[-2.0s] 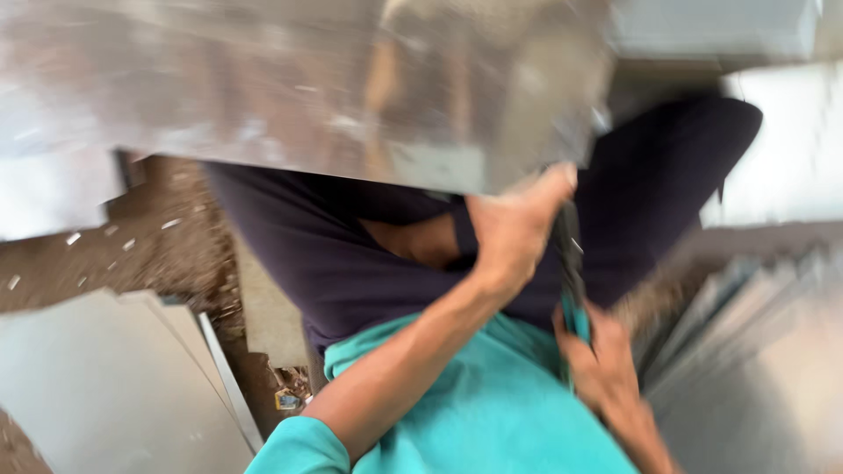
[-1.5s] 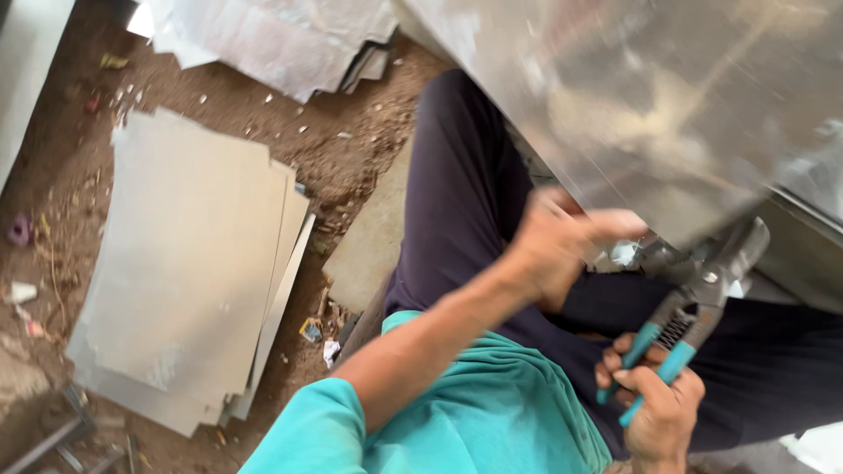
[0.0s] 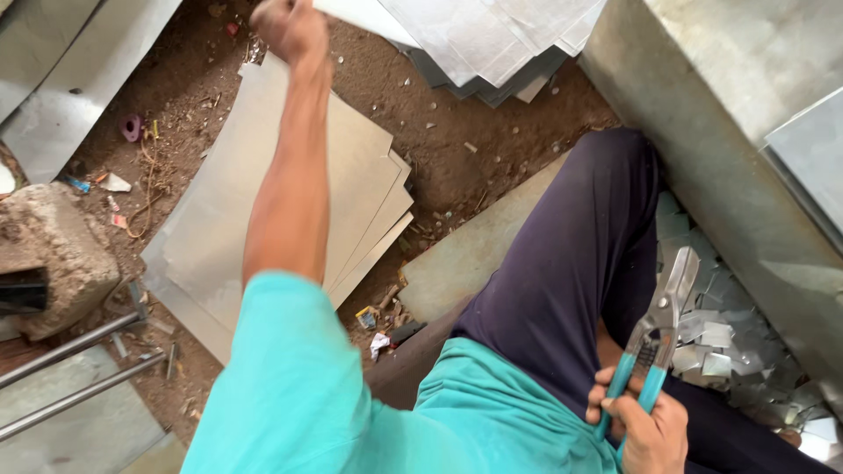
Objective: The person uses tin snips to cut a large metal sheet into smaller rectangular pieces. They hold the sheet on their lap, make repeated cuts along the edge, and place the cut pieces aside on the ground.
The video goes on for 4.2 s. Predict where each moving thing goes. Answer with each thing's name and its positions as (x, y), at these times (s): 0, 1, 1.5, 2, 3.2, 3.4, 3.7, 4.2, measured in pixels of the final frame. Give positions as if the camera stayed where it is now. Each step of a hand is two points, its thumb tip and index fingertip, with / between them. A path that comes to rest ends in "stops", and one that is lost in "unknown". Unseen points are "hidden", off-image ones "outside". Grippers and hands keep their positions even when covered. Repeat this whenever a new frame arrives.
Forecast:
tin snips with teal handles: (655, 336) (652, 388) (678, 387) (662, 372) (738, 438) (751, 432) (764, 422) outside
shiny notched metal sheet: hidden (349, 152) (318, 172) (362, 162) stops
large grey metal sheet with pink label: (814, 161) (814, 161) (814, 161) (814, 161) (814, 161) outside outside outside
left hand: outside/(303, 15) (479, 120)/(443, 69) (404, 173)/(404, 182) (484, 55)/(472, 64) outside outside (809, 319)/(805, 320) (730, 416)/(696, 445)
right hand: (614, 402)/(602, 379) (615, 443)/(603, 425) (632, 433)/(619, 412) (613, 421)/(602, 401) (676, 469)/(675, 445) (685, 471)/(692, 448) (688, 460)/(682, 440) outside

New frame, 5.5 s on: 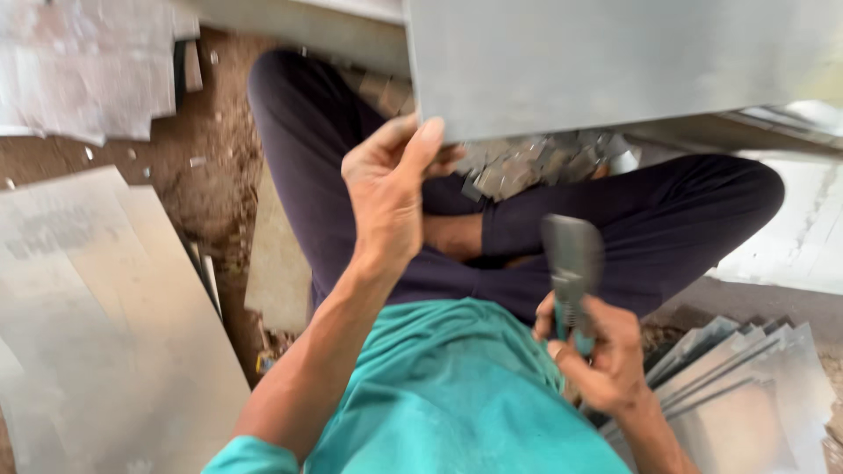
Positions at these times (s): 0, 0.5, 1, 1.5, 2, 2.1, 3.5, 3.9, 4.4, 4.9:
tin snips with teal handles: (572, 290) (569, 260) (517, 224) (527, 227) (567, 254) (577, 260) (553, 230) (496, 238) (470, 210) (483, 213)
large grey metal sheet with pink label: (613, 63) (587, 70) (561, 84) (554, 98) (455, 83) (421, 72) (407, 83) (538, 98) (512, 96) (537, 108)
left hand: (436, 140)/(450, 134) (449, 153)/(459, 151) (452, 157)/(460, 150) (456, 158)/(461, 161) (484, 114)/(492, 151) (511, 128)/(517, 148) (380, 119)/(394, 108) (399, 151)/(404, 143) (409, 148)/(411, 145) (418, 63)/(410, 111)
right hand: (553, 340)/(539, 311) (549, 317)/(535, 305) (517, 312)/(495, 258) (531, 294)/(517, 287) (563, 316)/(537, 285) (551, 320)/(532, 282) (542, 299)/(535, 298) (495, 317)/(476, 283) (467, 290)/(454, 252) (487, 289)/(477, 283)

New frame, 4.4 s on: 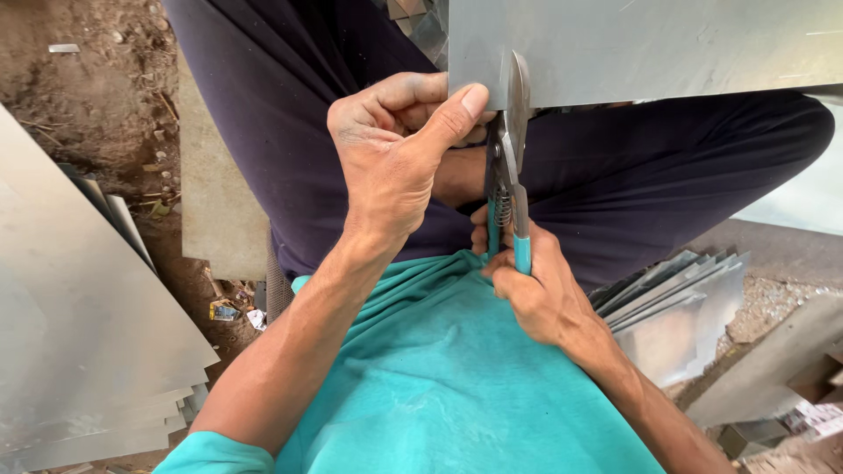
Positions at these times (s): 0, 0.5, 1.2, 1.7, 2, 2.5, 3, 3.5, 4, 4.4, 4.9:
tin snips with teal handles: (508, 178) (520, 180) (616, 201) (613, 196) (616, 228) (574, 228) (508, 179) (506, 167) (533, 214) (601, 218) (602, 205)
large grey metal sheet with pink label: (639, 47) (659, 68) (521, 7) outside outside outside (648, 31) (630, 32) (563, 53) (497, 13) (499, 25)
left hand: (466, 101)/(465, 94) outside/(472, 41) (666, 132)/(657, 118) (672, 132)/(659, 118) (680, 128)/(650, 113) outside (450, 89)/(457, 80) (459, 89)/(458, 85) (475, 11)/(463, 101) (636, 140)/(627, 124) (632, 147)/(621, 130)
right hand: (502, 278)/(480, 225) (519, 273)/(503, 262) (568, 278)/(559, 221) (570, 253)/(564, 251) (591, 284)/(582, 274) (544, 286)/(531, 282) (502, 292)/(471, 225) (502, 267)/(482, 241) (551, 295)/(522, 262) (562, 293)/(547, 239) (564, 273)/(550, 255)

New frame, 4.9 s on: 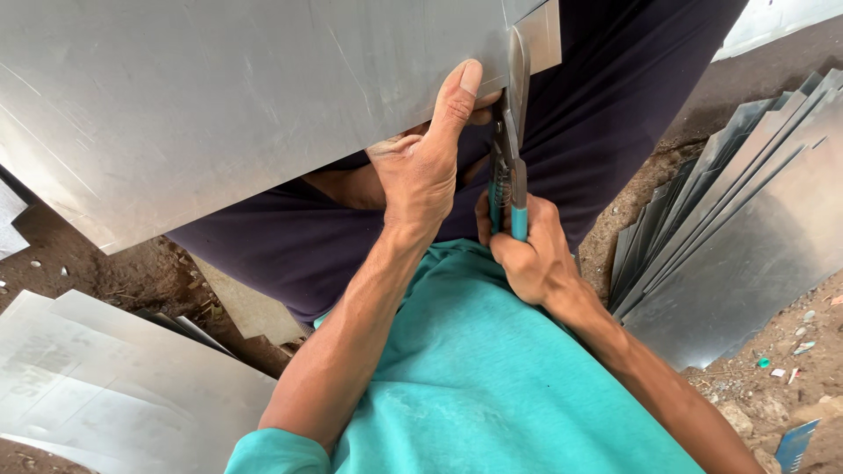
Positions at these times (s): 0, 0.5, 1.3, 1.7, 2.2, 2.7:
tin snips with teal handles: (510, 151) (521, 182) (400, 210) (378, 183) (394, 186) (530, 171)
large grey metal sheet with pink label: (250, 90) (183, 116) (304, 84) (289, 94) (358, 66) (226, 88)
left hand: (470, 94)/(465, 75) (452, 110)/(421, 78) (240, 185)/(246, 175) (244, 179)/(248, 163) (230, 98)/(258, 115) (442, 85)/(449, 80)
right hand: (500, 242)/(485, 228) (514, 244)/(508, 237) (439, 302)/(410, 257) (418, 288)/(388, 231) (428, 264)/(428, 266) (503, 271)/(478, 218)

